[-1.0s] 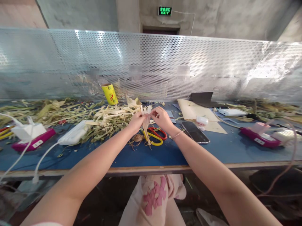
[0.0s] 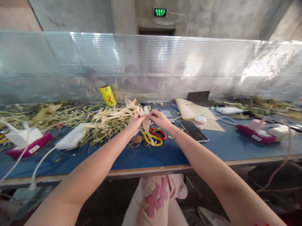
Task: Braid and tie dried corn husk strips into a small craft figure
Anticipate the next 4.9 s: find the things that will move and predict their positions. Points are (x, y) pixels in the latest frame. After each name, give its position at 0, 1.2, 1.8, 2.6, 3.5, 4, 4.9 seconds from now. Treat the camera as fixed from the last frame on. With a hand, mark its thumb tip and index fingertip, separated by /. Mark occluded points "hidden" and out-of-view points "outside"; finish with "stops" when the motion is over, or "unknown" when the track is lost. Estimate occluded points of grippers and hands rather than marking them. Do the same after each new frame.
right hand: (149, 116)/(150, 119) (151, 117)/(153, 121) (151, 118)/(154, 122) (153, 119)/(156, 121) (154, 118)/(157, 120) (152, 115)/(152, 118) (156, 113)/(159, 117)

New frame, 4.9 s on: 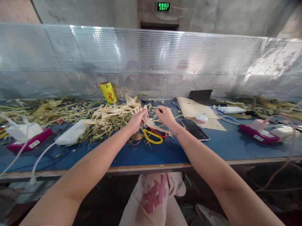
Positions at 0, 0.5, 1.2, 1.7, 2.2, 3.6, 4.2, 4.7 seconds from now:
pale corn husk bundle: (148, 121) (143, 114) (133, 116) (144, 122) (150, 119) (149, 117) (147, 118) (146, 118)
left hand: (148, 109)/(146, 113) (138, 104)/(138, 110) (127, 105)/(127, 109) (147, 111)/(147, 114) (151, 111)/(151, 114) (148, 111)/(145, 112) (149, 112)/(147, 113) (145, 110)/(143, 111)
right hand: (157, 110)/(160, 115) (166, 103)/(167, 108) (177, 100)/(177, 105) (150, 112)/(150, 113) (150, 113)/(150, 114) (149, 111)/(152, 113) (150, 113)/(150, 114) (151, 111)/(151, 110)

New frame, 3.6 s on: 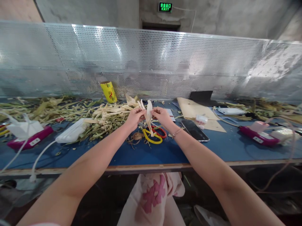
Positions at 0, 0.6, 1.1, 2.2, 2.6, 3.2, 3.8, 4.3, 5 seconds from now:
left hand: (148, 111)/(146, 112) (149, 112)/(147, 112) (145, 110)/(143, 111) (146, 110)/(143, 112) (149, 112)/(147, 114) (151, 114)/(149, 115) (147, 109)/(144, 111) (151, 114)/(147, 114) (151, 116)/(153, 117)

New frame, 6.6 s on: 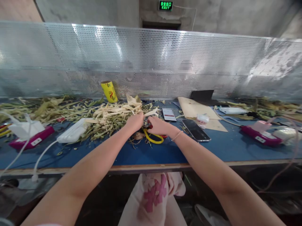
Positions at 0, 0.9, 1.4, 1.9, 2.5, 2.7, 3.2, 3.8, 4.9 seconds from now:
pale corn husk bundle: (147, 115) (140, 105) (132, 101) (137, 102) (144, 103) (144, 103) (140, 101) (143, 103) (148, 112)
scissors with yellow and red handles: (153, 134) (157, 116) (152, 128) stops
left hand: (144, 116)/(142, 118) (137, 109)/(137, 113) (132, 104)/(132, 109) unknown
right hand: (149, 130)/(148, 124) (152, 115)/(157, 114) (149, 126)/(149, 123) (148, 111)/(148, 108) (152, 108)/(153, 109) (151, 108)/(153, 109) (154, 106)/(153, 109) (160, 105)/(155, 104) (150, 113)/(151, 114)

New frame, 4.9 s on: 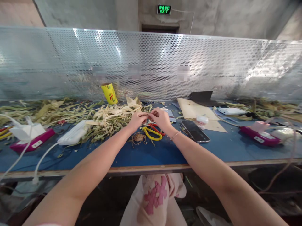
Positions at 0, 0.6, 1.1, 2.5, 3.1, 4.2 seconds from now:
left hand: (149, 116)/(150, 119) (145, 110)/(144, 114) (146, 113)/(142, 113) (146, 110)/(140, 111) (147, 111)/(145, 114) (147, 112)/(146, 114)
right hand: (150, 115)/(151, 116) (148, 115)/(148, 115) (147, 116)/(146, 113) (148, 116)/(146, 115) (149, 115)/(145, 116) (149, 115)/(148, 115)

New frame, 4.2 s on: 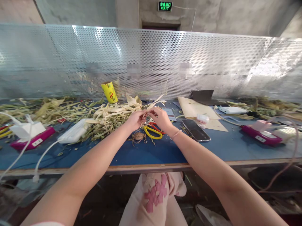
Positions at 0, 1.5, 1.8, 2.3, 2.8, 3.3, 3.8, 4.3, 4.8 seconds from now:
pale corn husk bundle: (150, 108) (152, 108) (150, 112) (151, 110) (150, 110) (151, 107) (148, 106) (150, 107) (150, 114)
right hand: (149, 114)/(148, 114) (152, 111)/(148, 111) (151, 112)/(147, 111) (151, 112)/(149, 113) (151, 112)/(149, 113) (149, 112)/(151, 113) (148, 114)/(148, 115) (149, 116)/(147, 117) (151, 120)/(150, 122)

